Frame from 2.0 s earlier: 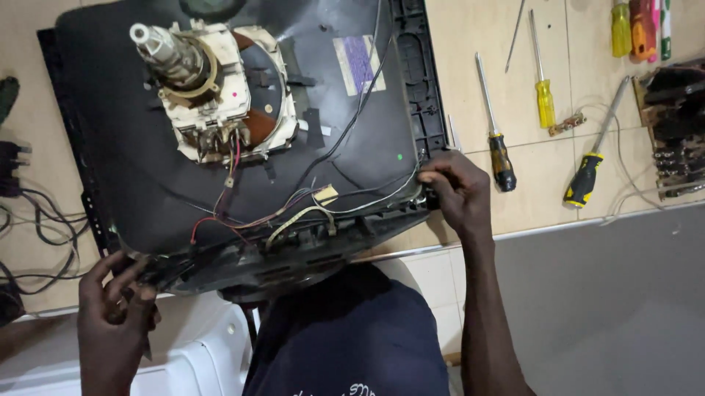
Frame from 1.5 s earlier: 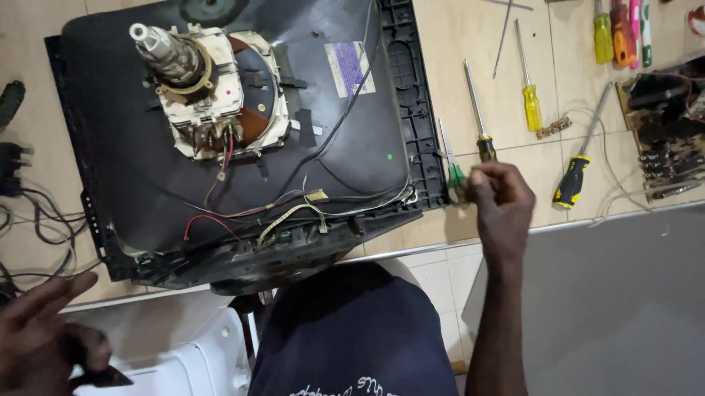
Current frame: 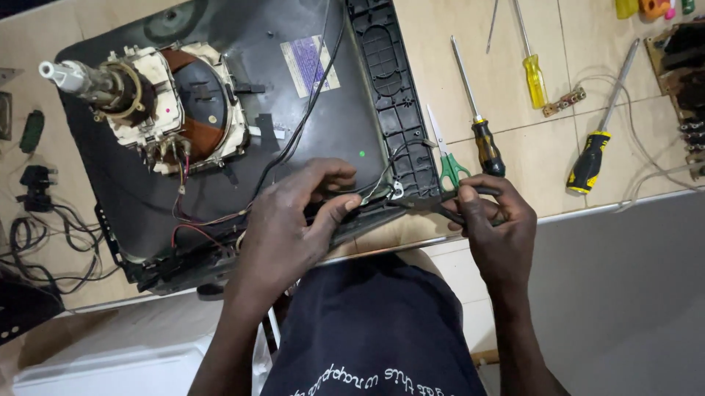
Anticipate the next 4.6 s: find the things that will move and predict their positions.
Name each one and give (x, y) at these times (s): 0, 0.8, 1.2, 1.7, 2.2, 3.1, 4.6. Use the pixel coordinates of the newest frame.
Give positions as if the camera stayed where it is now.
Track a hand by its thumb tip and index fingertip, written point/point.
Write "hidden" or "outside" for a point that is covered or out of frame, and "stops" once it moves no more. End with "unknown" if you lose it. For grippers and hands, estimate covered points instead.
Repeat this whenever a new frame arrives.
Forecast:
black-handled pliers: (443, 202) (439, 198) (430, 201) (424, 200) (421, 197) (432, 178) (426, 195)
left hand: (356, 198)/(355, 176) (352, 209)/(348, 185) (360, 212)/(354, 185) (361, 210)/(354, 188) (357, 209)/(351, 189) (353, 208)/(349, 183) (332, 212)/(327, 202)
right hand: (463, 188)/(461, 182) (446, 208)/(460, 188) (433, 213)/(454, 193) (437, 211)/(436, 180) (429, 206)/(434, 193) (440, 182)/(438, 172) (433, 215)/(435, 191)

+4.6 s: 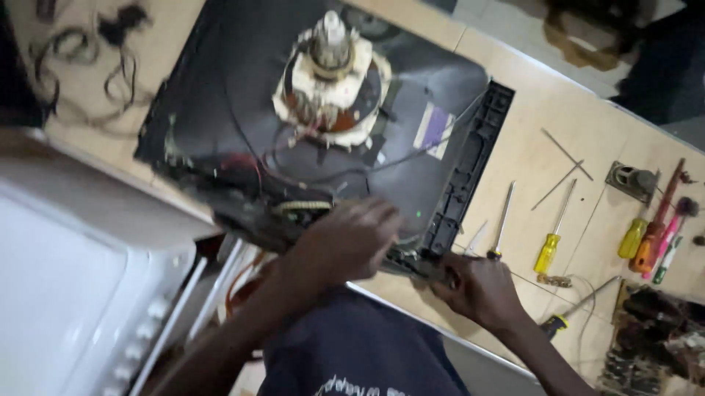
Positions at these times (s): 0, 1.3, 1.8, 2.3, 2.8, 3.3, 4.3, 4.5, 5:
black-handled pliers: (434, 271) (432, 289) (437, 302) (449, 310) (439, 290) (439, 271) (452, 299) (457, 297) (459, 295)
left hand: (390, 240)/(391, 229) (380, 272)/(388, 265) (391, 275)/(393, 271) (422, 292)/(403, 265) (418, 278)/(404, 261) (403, 284)/(402, 266) (413, 284)/(419, 251) (408, 284)/(415, 274) (402, 278)/(417, 264)
right hand: (430, 289)/(441, 272) (426, 296)/(432, 311) (438, 298)/(438, 312) (443, 302)/(434, 304) (430, 300)/(437, 281) (454, 277)/(450, 270) (462, 310)/(468, 317) stops

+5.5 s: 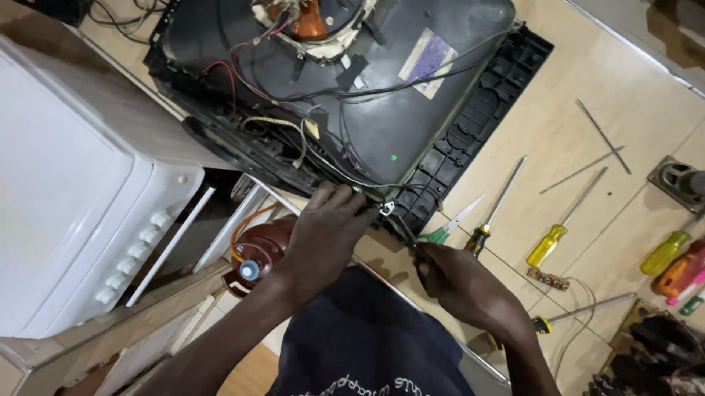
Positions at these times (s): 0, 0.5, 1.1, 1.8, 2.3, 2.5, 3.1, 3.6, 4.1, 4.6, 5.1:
black-handled pliers: (411, 242) (412, 247) (409, 223) (409, 215) (401, 214) (421, 225) (398, 256) (399, 244) (397, 227) (399, 254) (400, 243)
left hand: (353, 231)/(369, 220) (348, 238)/(365, 222) (349, 270)/(358, 250) (336, 259)/(345, 243) (339, 261)/(347, 240) (332, 259)/(342, 245) (382, 249)/(369, 222) (376, 219)/(368, 222) (380, 223)/(363, 221) (382, 229)/(363, 218) (376, 219)/(367, 220)
right hand: (423, 266)/(426, 280) (422, 263)/(426, 273) (424, 235)/(411, 246) (435, 237)/(432, 239) (417, 223)/(428, 235) (417, 226)/(414, 241) (400, 254)/(382, 249) (398, 255)/(388, 255) (414, 250)/(404, 237) (400, 258)/(393, 256) (407, 260)/(398, 250)

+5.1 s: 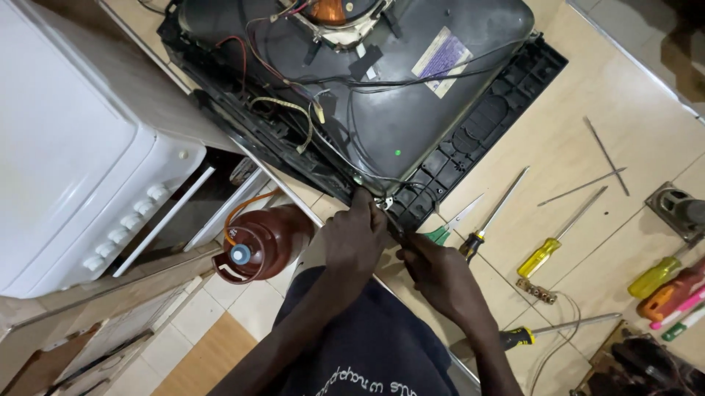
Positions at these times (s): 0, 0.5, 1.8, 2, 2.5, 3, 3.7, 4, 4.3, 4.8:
black-handled pliers: (398, 236) (396, 229) (414, 245) (407, 247) (404, 237) (400, 233) (405, 246) (402, 249) (396, 247) (384, 255)
left hand: (375, 211)/(367, 211) (376, 210)/(372, 211) (366, 226)/(355, 197) (368, 234)/(370, 215) (376, 219)/(361, 211) (380, 216)/(369, 216) (382, 229)/(374, 213) (373, 225)/(369, 204) (353, 196)/(356, 186) (358, 177)/(386, 160)
right hand: (402, 255)/(395, 244) (399, 249)/(391, 240) (421, 264)/(412, 249) (415, 264)/(407, 250) (411, 262)/(405, 237) (410, 253)/(404, 242) (410, 253)/(393, 263) (400, 249)/(388, 261) (397, 261)/(391, 249) (392, 254)/(369, 274)

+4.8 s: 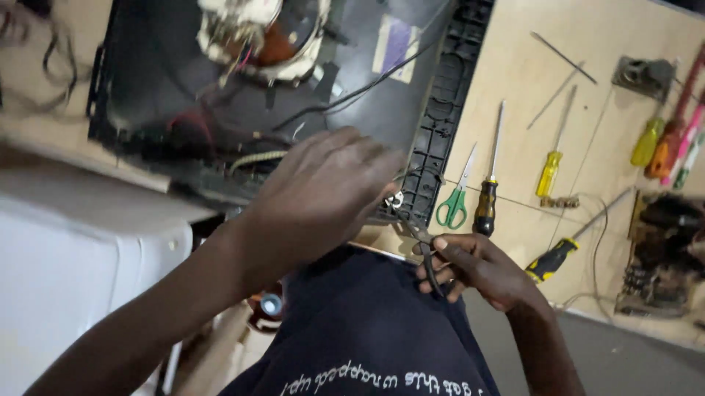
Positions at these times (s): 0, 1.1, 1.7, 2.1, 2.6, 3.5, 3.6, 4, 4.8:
black-handled pliers: (425, 246) (420, 246) (403, 234) (410, 245) (420, 248) (422, 239) (424, 251) (413, 246) (418, 244)
left hand: (384, 196)/(401, 167) (408, 208)/(403, 205) (394, 222)/(392, 206) (381, 204)/(393, 193) (394, 203)/(396, 193) (394, 200)/(393, 194) (391, 202)/(396, 196) (389, 191)/(387, 198) (383, 186)/(394, 194)
right hand: (434, 242)/(421, 270) (418, 233)/(412, 263) (409, 254)/(406, 237) (406, 257)/(409, 246) (425, 247)/(407, 266) (414, 239)/(391, 265) (415, 243)/(396, 274) (414, 243)/(394, 267) (414, 243)/(407, 270)

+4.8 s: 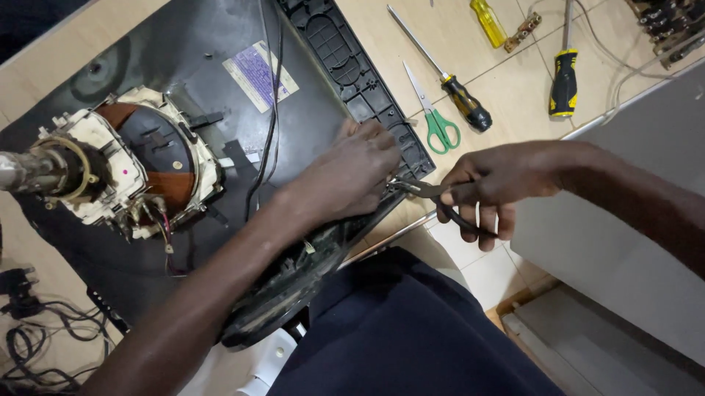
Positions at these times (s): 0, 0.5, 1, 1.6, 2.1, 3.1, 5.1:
black-handled pliers: (441, 198) (417, 194) (418, 208) (421, 203) (415, 204) (418, 159) hidden
left hand: (369, 179)/(383, 176) (378, 181)/(382, 179) (379, 178)/(385, 175) (381, 180)/(385, 180) (378, 175)/(383, 173) (368, 196)/(369, 183) (118, 391)/(117, 380)
right hand: (436, 201)/(452, 227) (436, 210)/(444, 228) (414, 206)/(411, 243) (413, 215)/(413, 230) (432, 231)/(431, 224) (406, 187)/(404, 172) unknown

